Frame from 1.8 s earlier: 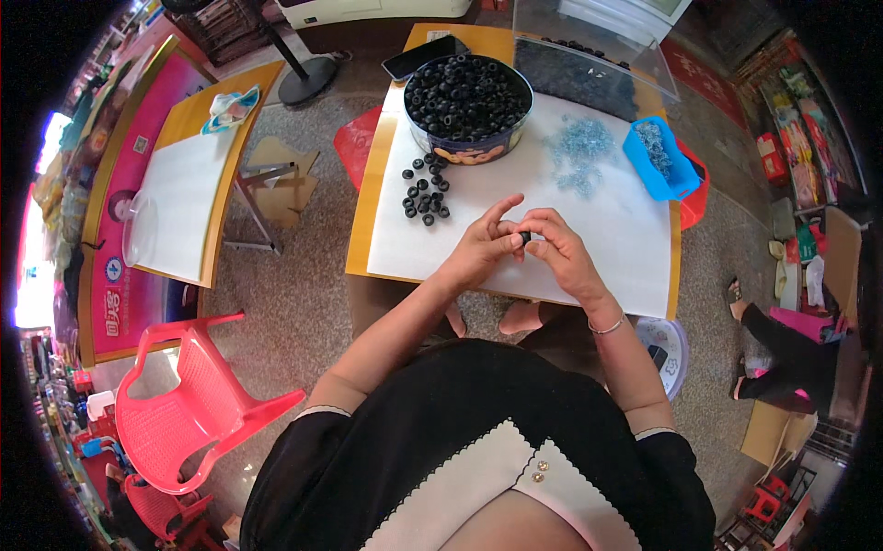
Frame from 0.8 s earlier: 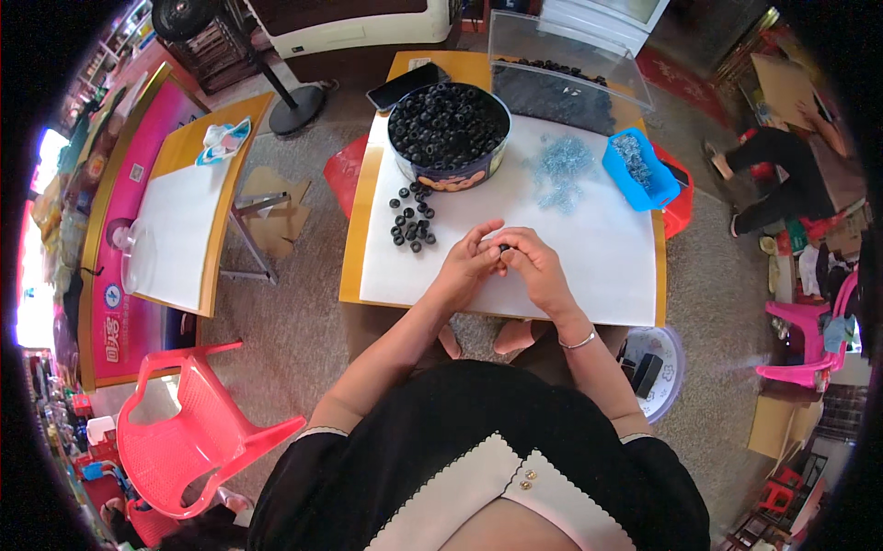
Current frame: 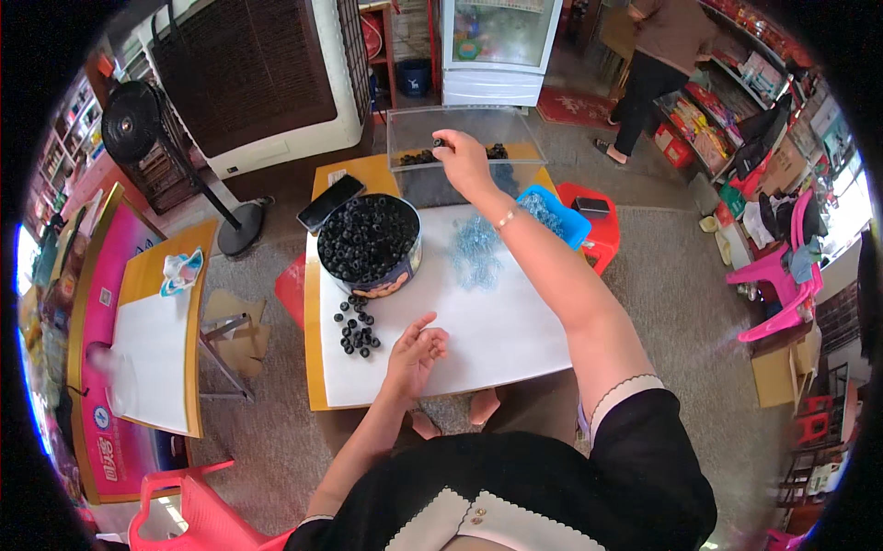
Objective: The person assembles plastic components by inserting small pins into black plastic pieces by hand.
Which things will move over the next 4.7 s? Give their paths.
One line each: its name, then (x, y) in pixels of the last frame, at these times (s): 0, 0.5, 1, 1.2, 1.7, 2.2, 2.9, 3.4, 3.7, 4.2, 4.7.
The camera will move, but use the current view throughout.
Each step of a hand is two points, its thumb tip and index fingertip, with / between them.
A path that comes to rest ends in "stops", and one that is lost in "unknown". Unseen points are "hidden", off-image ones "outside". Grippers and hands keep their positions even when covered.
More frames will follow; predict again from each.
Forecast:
right hand: (436, 150)/(436, 138) (397, 195)/(395, 191) (384, 249)/(379, 246) (386, 247)/(380, 243) (404, 268)/(396, 259) (446, 328)/(442, 312) (446, 333)/(439, 317) (444, 338)/(437, 322) stops

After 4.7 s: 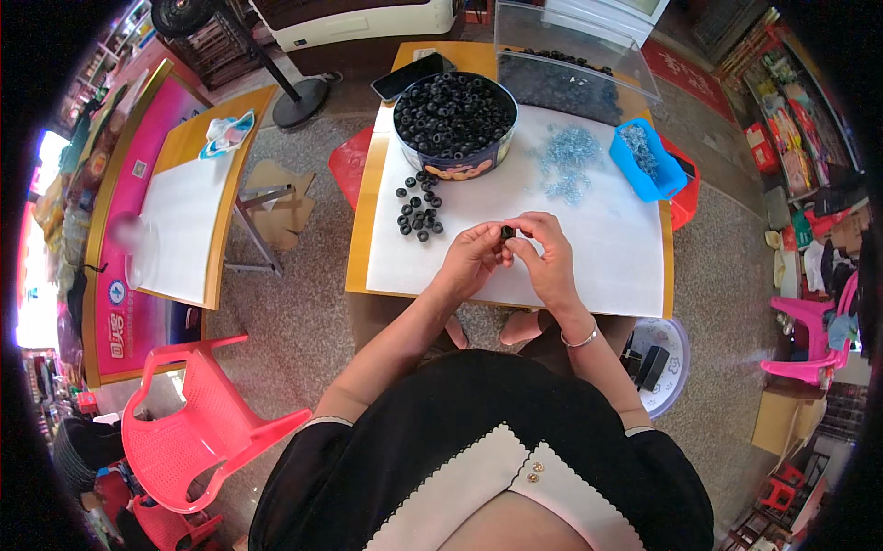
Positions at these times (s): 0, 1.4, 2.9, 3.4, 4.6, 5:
right hand: (516, 244)/(512, 224) (542, 200)/(542, 198) (518, 235)/(518, 230) (516, 237)/(516, 227) (483, 129)/(478, 127) (486, 119)/(482, 117)

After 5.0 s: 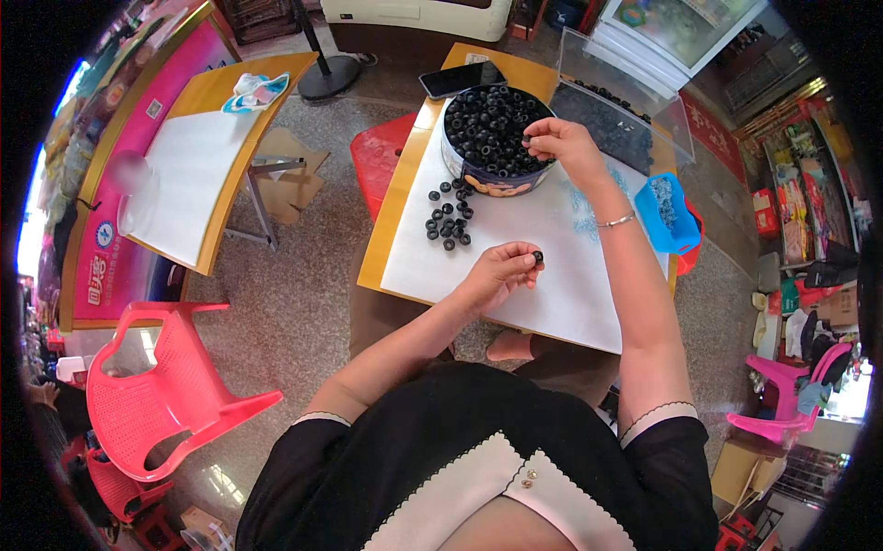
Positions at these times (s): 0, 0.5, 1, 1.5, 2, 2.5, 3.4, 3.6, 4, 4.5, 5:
black plastic piece: (538, 256) (530, 249) (531, 251) (534, 255) (537, 262) (540, 275) (538, 265) (537, 264) stops
small black plastic cap: (527, 139) (559, 229) (553, 253) (541, 257) hidden hidden hidden hidden hidden hidden hidden
right hand: (533, 141)/(528, 138) (563, 235)/(556, 221) (557, 257)/(551, 243) (548, 262)/(547, 252) (550, 269)/(548, 257) (546, 285)/(537, 265) (541, 275)/(531, 257) (538, 275)/(531, 257) (543, 267)/(535, 258) (538, 270)/(531, 261) (546, 264)/(535, 248)

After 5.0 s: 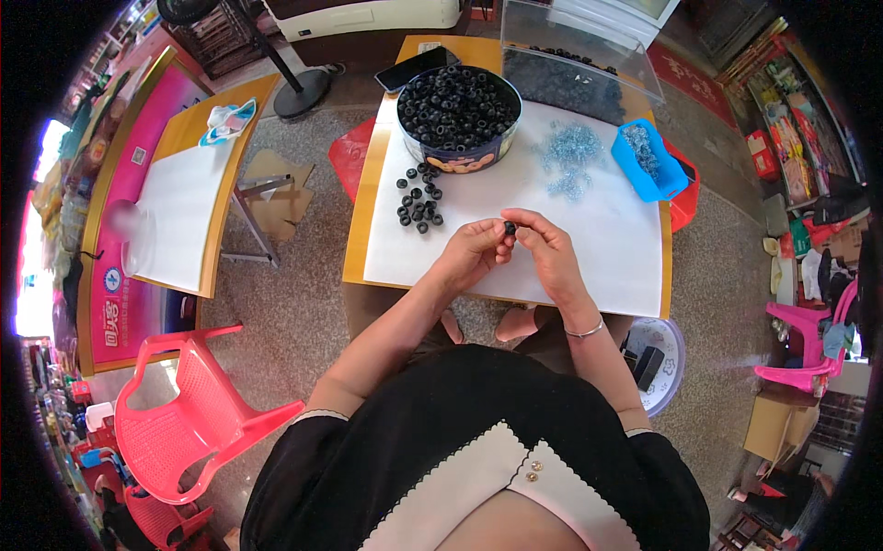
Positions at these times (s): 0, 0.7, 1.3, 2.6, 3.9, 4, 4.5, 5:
black plastic piece: (509, 227) (510, 224) (543, 179) hidden hidden hidden hidden hidden
left hand: (500, 221)/(509, 233) (500, 221)/(511, 231) (502, 223)/(515, 221) (507, 223)/(521, 222) (502, 225)/(506, 207) (501, 229)/(505, 207) (509, 232)/(520, 223) (499, 231)/(504, 227)
right hand: (522, 231)/(509, 216) (528, 226)/(514, 216) (556, 183)/(551, 175) (472, 130)/(475, 126) (517, 237)/(517, 219) (516, 237)/(514, 217) (519, 242)/(515, 220) (621, 219)/(623, 213)

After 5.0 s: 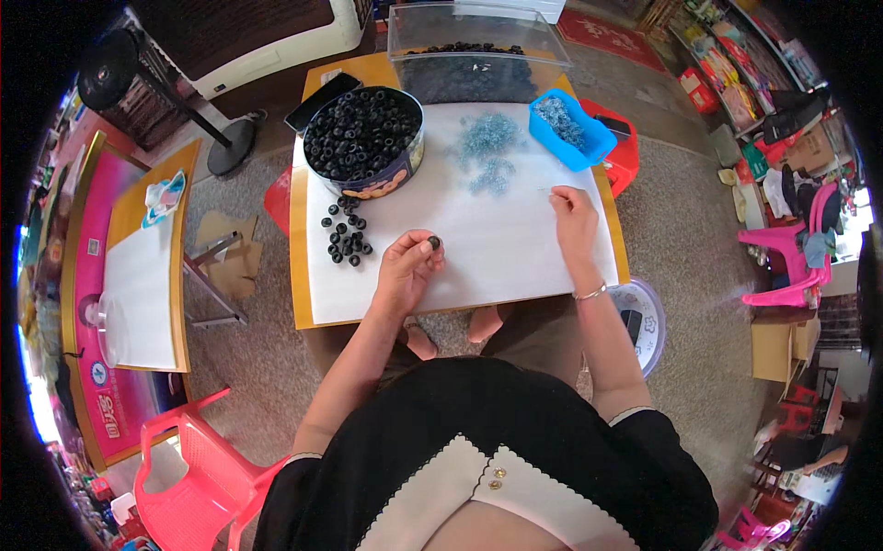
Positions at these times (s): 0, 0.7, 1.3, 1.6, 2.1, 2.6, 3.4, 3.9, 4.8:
small clear pin: (546, 190) (485, 229) hidden hidden hidden hidden hidden hidden hidden
small black plastic cap: hidden hidden hidden hidden hidden hidden (448, 220) (441, 237) hidden
left hand: (426, 245)/(431, 239) (432, 242)/(441, 232) (440, 249)/(449, 239) (435, 246)/(445, 236) (439, 245)/(448, 236) (436, 242)/(446, 235) (424, 237)/(434, 229) stops
right hand: (553, 197)/(554, 190) (491, 231)/(497, 225) (456, 250)/(459, 245) (451, 229)/(454, 227) (389, 144)/(392, 141) (386, 132)/(384, 128) (454, 224)/(449, 214) (444, 241)/(443, 233) (448, 247)/(447, 239)

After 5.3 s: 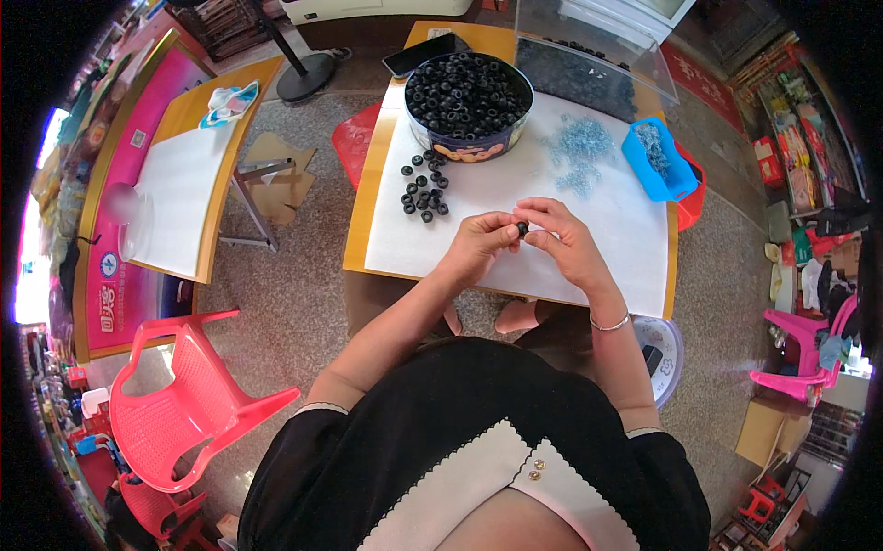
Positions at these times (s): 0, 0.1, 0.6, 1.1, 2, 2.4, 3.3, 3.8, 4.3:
left hand: (515, 228)/(522, 222) (513, 228)/(521, 223) (512, 221)/(522, 217) (509, 219)/(511, 196) (507, 219)/(508, 196) (507, 220)/(509, 194) (505, 214)/(512, 204) (509, 223)/(519, 214) (510, 229)/(522, 224)
right hand: (532, 236)/(523, 215) (531, 240)/(519, 218) (524, 231)/(512, 214) (517, 235)/(513, 217) (513, 227)/(507, 213) (511, 223)/(506, 211) (523, 227)/(529, 214) (520, 231)/(511, 207) (519, 225)/(506, 211)

